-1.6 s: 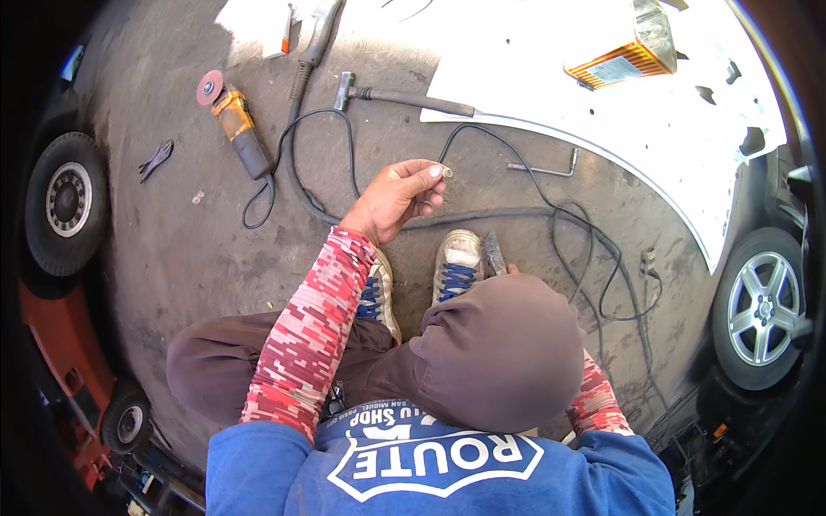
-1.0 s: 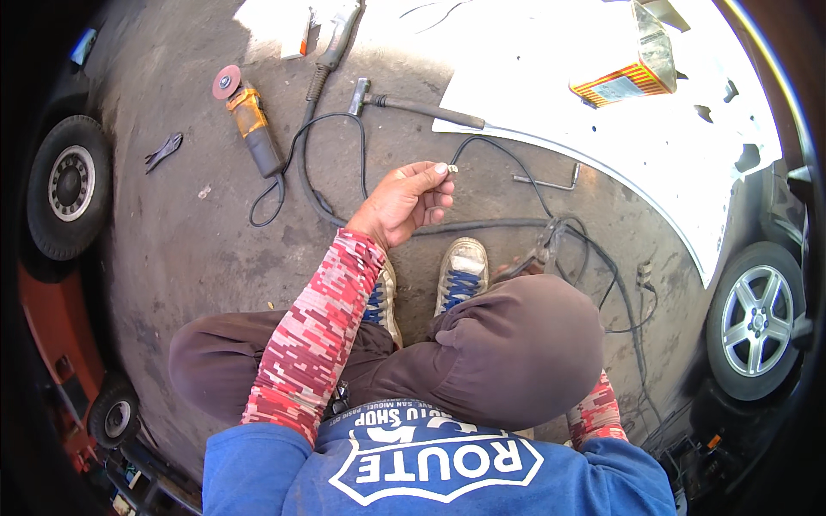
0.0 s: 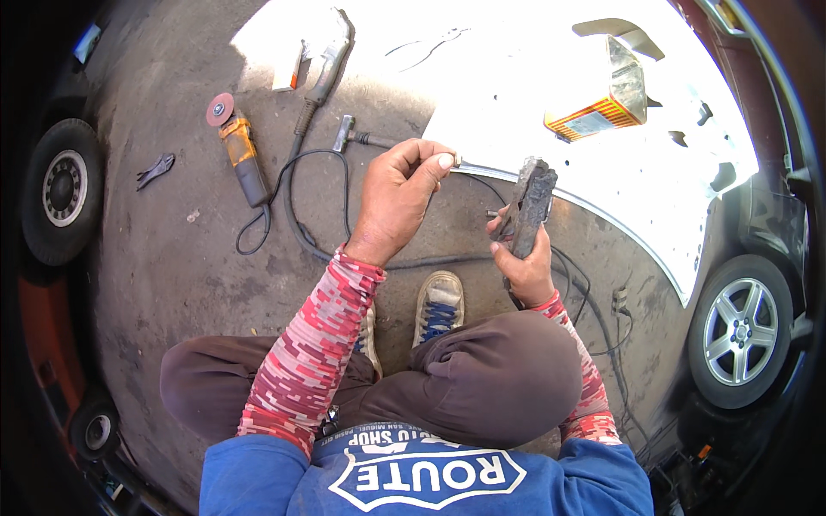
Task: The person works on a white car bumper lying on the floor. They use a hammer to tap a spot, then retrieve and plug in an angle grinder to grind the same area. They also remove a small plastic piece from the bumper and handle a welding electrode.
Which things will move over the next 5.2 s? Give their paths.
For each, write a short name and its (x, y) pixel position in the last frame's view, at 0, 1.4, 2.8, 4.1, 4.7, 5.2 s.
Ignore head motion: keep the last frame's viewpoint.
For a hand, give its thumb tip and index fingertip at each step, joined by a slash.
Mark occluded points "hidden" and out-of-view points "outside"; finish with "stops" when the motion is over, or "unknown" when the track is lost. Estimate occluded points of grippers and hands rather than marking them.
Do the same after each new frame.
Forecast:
small metal bolt: (457, 159) (491, 172) (474, 179) (510, 172) (495, 170) (491, 175)
left hand: (448, 159)/(451, 161) (473, 174)/(473, 170) (471, 177)/(471, 191) (499, 170)/(498, 168) (485, 172)/(485, 169) (481, 175)/(478, 178)
right hand: (495, 245)/(504, 211) (503, 259)/(516, 223) (512, 230)/(552, 214) (510, 254)/(514, 229) stops

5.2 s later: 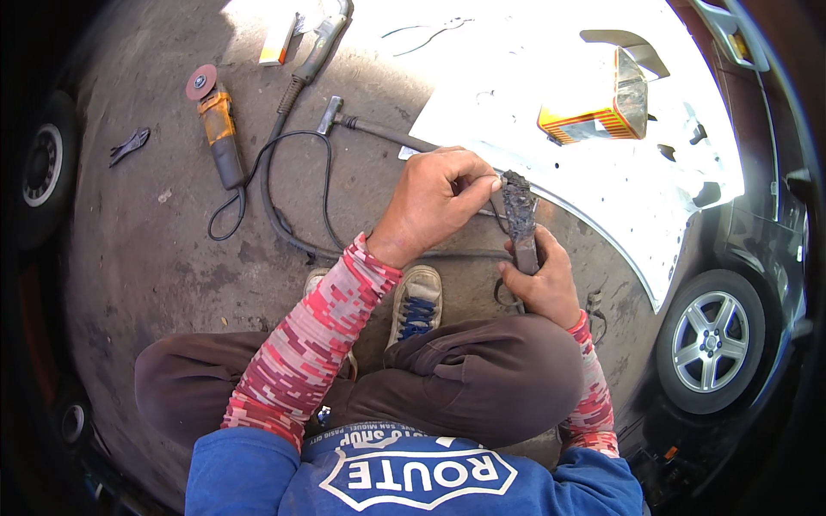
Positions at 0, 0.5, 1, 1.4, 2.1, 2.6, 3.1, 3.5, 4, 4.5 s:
metal welding ground clamp: (520, 221) (512, 222) (543, 201) (537, 130) (506, 112) (498, 116) (498, 117) (503, 120) (511, 125) (544, 161)
grey MIG welding torch: (319, 50) (319, 50) (319, 50) (319, 50) (325, 50) (289, 66) (369, 94) (389, 125) (363, 95) (334, 51)
left hand: (491, 181)/(487, 182) (487, 181)/(481, 184) (408, 194)/(401, 198) (320, 92)/(311, 89) (321, 66)/(307, 56) (295, 55)/(290, 47) (371, 56)/(367, 75) (390, 92)/(389, 112) (368, 88)/(350, 76) (497, 90)/(498, 83)
right hand: (504, 266)/(514, 230) (500, 260)/(505, 237) (539, 224)/(531, 209) (529, 147)/(540, 143) (502, 134)/(522, 124) (500, 141)/(516, 119) (502, 142)/(514, 117) (503, 143)/(518, 117) (507, 145)/(527, 127) (547, 172)/(529, 166)

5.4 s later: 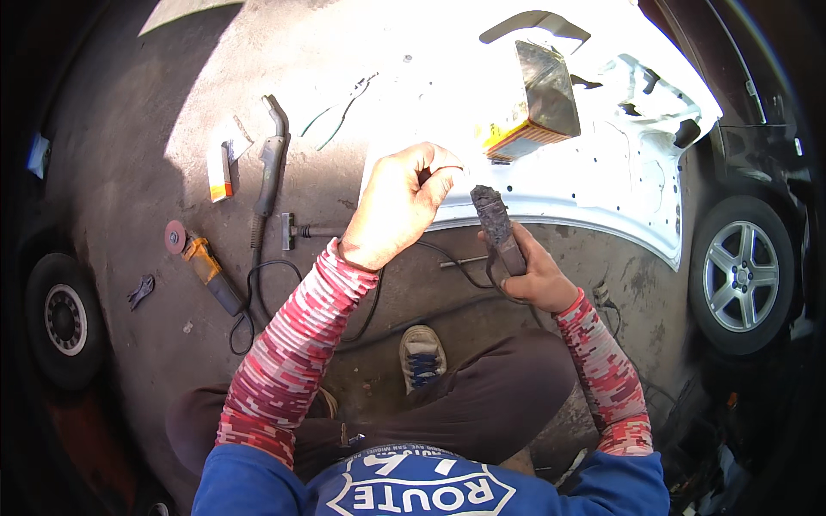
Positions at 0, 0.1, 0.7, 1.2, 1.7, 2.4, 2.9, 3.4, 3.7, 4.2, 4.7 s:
metal welding ground clamp: (497, 228) (500, 220) (432, 167) (411, 186) (423, 195) (421, 203) (422, 210) (421, 211) (451, 196) (452, 202) (418, 190)
small metal bolt: (462, 172) (461, 165) (279, 149) (274, 161) (302, 171) (325, 168) (331, 177) (328, 179) hidden hidden hidden
left hand: (453, 173)/(452, 174) (440, 168)/(443, 166) (262, 160)/(279, 145) (253, 171)/(273, 153) (281, 181)/(298, 167) (308, 182)/(322, 166) (314, 189)/(327, 172) (311, 186)/(323, 169) (301, 164)/(302, 136) (270, 199)/(252, 192) (265, 174)/(249, 170)
right hand: (506, 281)/(491, 225) (506, 276)/(495, 229) (409, 249)/(416, 183) (412, 257)/(414, 180) (425, 260)/(424, 185) (426, 269)/(416, 196) (426, 278)/(413, 212) (426, 275)/(422, 212) (440, 257)/(450, 220) (442, 222)/(462, 220) (410, 209)/(433, 190)

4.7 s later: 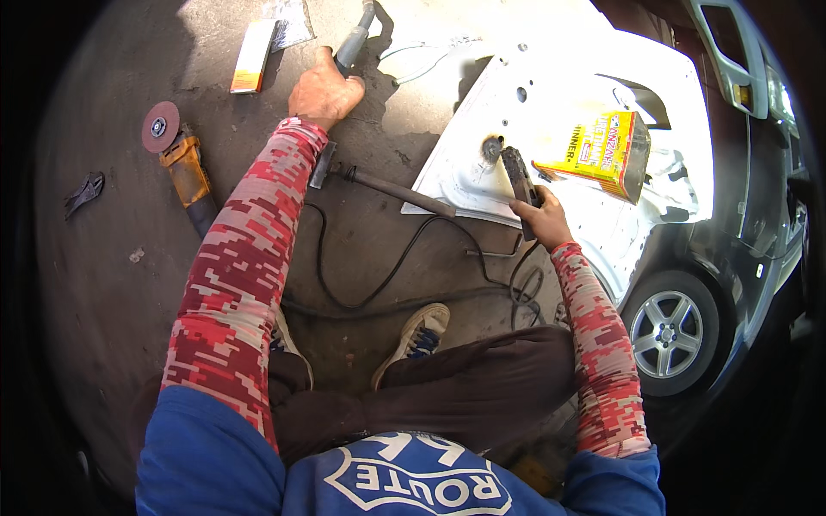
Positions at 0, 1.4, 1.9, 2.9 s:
metal welding ground clamp: (521, 184) (505, 184) (505, 186) (503, 193)
grey MIG welding torch: (339, 67) (334, 163) (343, 190) (356, 215)
left hand: (359, 79)/(326, 62) (409, 120)/(406, 151) (416, 153)/(414, 181) (426, 181)/(417, 208)
right hand: (514, 202)/(529, 189) (498, 207)/(517, 194) (496, 208)/(512, 195) (496, 216)/(515, 199)

